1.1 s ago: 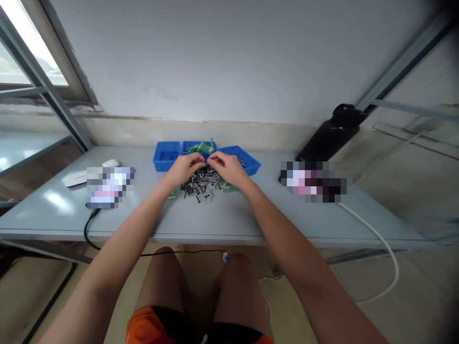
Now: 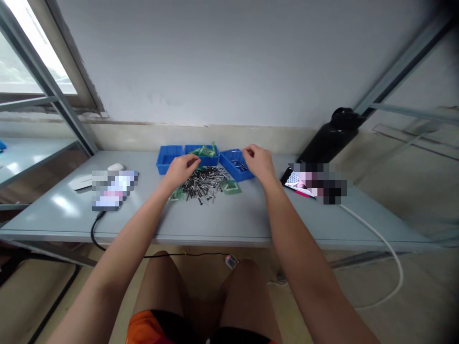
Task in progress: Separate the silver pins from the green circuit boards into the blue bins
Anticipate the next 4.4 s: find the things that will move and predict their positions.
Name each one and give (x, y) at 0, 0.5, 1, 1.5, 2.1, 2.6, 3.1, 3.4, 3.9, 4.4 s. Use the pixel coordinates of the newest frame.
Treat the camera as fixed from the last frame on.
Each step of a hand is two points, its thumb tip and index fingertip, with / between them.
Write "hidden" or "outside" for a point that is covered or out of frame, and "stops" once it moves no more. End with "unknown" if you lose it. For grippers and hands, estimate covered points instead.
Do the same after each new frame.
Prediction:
left hand: (199, 161)/(201, 162) (195, 162)/(198, 161) (197, 169)/(201, 168) (200, 184)/(202, 186) (202, 173)/(203, 175) (202, 165)/(204, 166) (201, 165)/(202, 166) (202, 168)/(203, 169) (209, 165)/(209, 168) (205, 164)/(205, 166)
right hand: (243, 151)/(241, 155) (244, 156)/(241, 159) (242, 157)/(240, 159) (221, 160)/(219, 160) (213, 168)/(211, 171) (211, 172)/(209, 173) (214, 163)/(211, 165) (213, 162)/(210, 164) (205, 169)/(206, 175) (209, 164)/(206, 161)

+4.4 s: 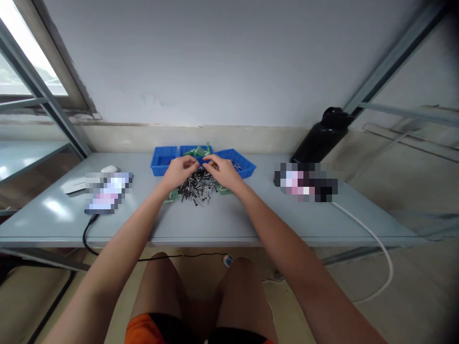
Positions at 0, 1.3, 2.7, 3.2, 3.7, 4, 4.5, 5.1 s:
right hand: (204, 165)/(201, 162) (205, 167)/(204, 169) (204, 166)/(202, 166) (207, 164)/(204, 166) (203, 167)/(201, 166) (204, 167)/(201, 168) (208, 162)/(207, 165) (204, 171)/(205, 171)

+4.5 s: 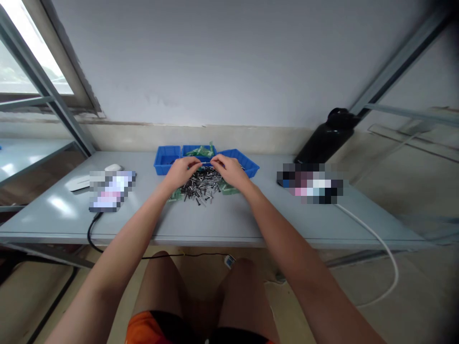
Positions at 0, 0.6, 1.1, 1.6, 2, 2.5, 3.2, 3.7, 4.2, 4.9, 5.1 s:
small silver pin: (206, 163) (207, 169) (232, 155) hidden hidden hidden hidden hidden hidden hidden hidden
small silver pin: hidden hidden hidden hidden hidden hidden hidden (200, 176) (205, 165) stops
left hand: (201, 164)/(202, 167) (199, 161)/(200, 164) (197, 166)/(200, 166) (198, 175)/(201, 174) (196, 180)/(200, 181) (191, 177)/(196, 178) (195, 183)/(198, 185) (196, 179)/(200, 182) (204, 166)/(206, 167) (201, 161)/(202, 163) (204, 166)/(203, 166)
right hand: (211, 162)/(209, 165) (207, 170)/(208, 170) (231, 155)/(229, 160) (241, 152)/(235, 150) (221, 160)/(215, 160) (209, 177)/(204, 178) (206, 180)/(203, 180) (206, 179)/(204, 179) (208, 169)/(204, 168) stops

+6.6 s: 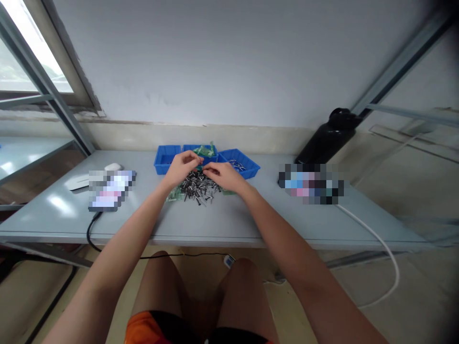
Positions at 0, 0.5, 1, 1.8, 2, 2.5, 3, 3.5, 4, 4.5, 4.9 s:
left hand: (201, 160)/(199, 162) (205, 170)/(204, 171) (206, 168)/(206, 167) (200, 170)/(205, 168) (201, 167)/(204, 167) (203, 164)/(205, 166) (203, 169)/(206, 169) (206, 164)/(207, 165) (204, 168)/(205, 168) stops
right hand: (204, 172)/(203, 174) (206, 168)/(205, 172) (206, 167)/(207, 172) (209, 166)/(207, 166) (209, 168)/(206, 169) (208, 167)/(207, 169) (210, 163)/(207, 164) (205, 169)/(205, 171) (206, 166)/(207, 172) (210, 165)/(210, 169) (211, 164)/(211, 168)

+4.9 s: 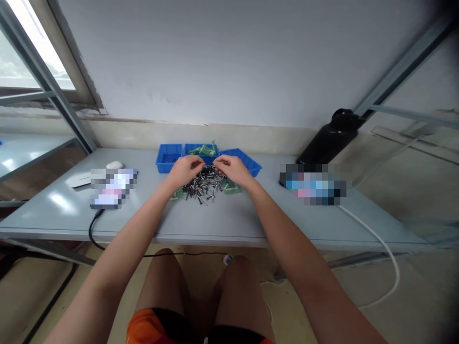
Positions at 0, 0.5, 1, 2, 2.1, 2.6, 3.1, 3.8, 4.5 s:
small silver pin: (208, 164) (189, 152) hidden hidden hidden hidden hidden hidden hidden
left hand: (203, 165)/(204, 167) (187, 154)/(187, 156) (196, 169)/(197, 170) (205, 162)/(206, 163) (204, 161)/(205, 162) (206, 164)/(207, 164) (204, 165)/(205, 167) (204, 167)/(205, 165) (206, 169)/(208, 164)

